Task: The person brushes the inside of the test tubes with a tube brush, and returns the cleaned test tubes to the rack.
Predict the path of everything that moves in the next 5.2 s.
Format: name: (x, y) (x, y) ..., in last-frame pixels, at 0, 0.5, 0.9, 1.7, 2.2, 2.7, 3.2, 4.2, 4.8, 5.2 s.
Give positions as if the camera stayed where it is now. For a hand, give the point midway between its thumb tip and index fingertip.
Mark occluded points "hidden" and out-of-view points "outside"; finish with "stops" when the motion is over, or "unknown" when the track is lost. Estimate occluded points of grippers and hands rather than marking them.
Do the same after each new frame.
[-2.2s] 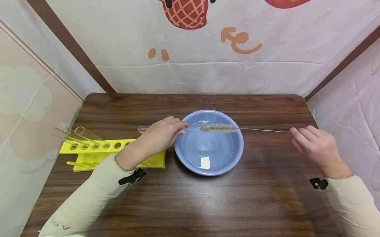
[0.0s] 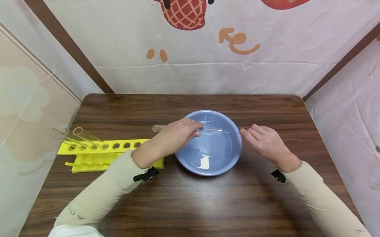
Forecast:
clear glass test tube: (188, 130) (188, 129) (188, 129) (188, 131) (183, 130) (180, 129) (179, 128) (175, 128) stops
wire-handled tube brush: (201, 130) (200, 129) (201, 131) (203, 133) (211, 133) (221, 131) (228, 131) (239, 131) (244, 131) (245, 132)
left hand: (194, 131) (194, 131) (194, 132) (194, 133) (189, 132) (186, 131) (184, 130) (181, 130) stops
right hand: (235, 130) (233, 136) (234, 141) (238, 140) (247, 138) (260, 136) (268, 136) (276, 134) (281, 134) (281, 135)

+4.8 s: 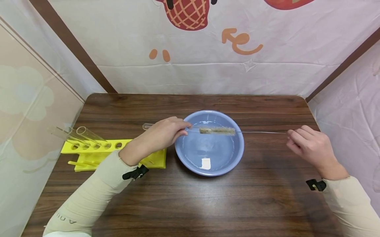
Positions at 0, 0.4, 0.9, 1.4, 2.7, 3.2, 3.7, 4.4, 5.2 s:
clear glass test tube: (178, 129) (177, 129) (179, 129) (180, 129) (190, 131) (190, 131) (189, 131) (186, 128) (180, 127)
wire-handled tube brush: (246, 132) (248, 133) (248, 131) (238, 132) (203, 132) (202, 132) (201, 132) (206, 131) (220, 131)
left hand: (182, 130) (182, 130) (184, 130) (186, 130) (195, 133) (195, 133) (194, 132) (191, 130) (186, 129)
right hand: (283, 135) (283, 136) (284, 134) (273, 135) (238, 134) (233, 136) (234, 142) (241, 138) (258, 134)

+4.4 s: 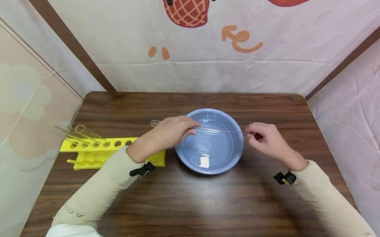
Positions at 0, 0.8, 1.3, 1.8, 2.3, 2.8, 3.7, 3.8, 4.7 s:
clear glass test tube: (185, 127) (180, 126) (178, 126) (175, 125) (171, 124) (168, 124) (161, 123) (161, 122) (148, 117)
wire-handled tube brush: (205, 130) (220, 129) (226, 129) (232, 128) (237, 128) (240, 129) (252, 128) (251, 128) (248, 135)
left hand: (190, 129) (185, 127) (184, 127) (180, 127) (177, 126) (174, 126) (168, 125) (167, 123) (149, 115)
right hand: (241, 136) (258, 132) (265, 131) (271, 131) (274, 132) (277, 133) (280, 138) (280, 139) (278, 142)

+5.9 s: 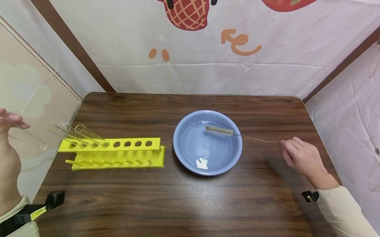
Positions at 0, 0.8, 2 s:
clear glass test tube: hidden (44, 132) (59, 133)

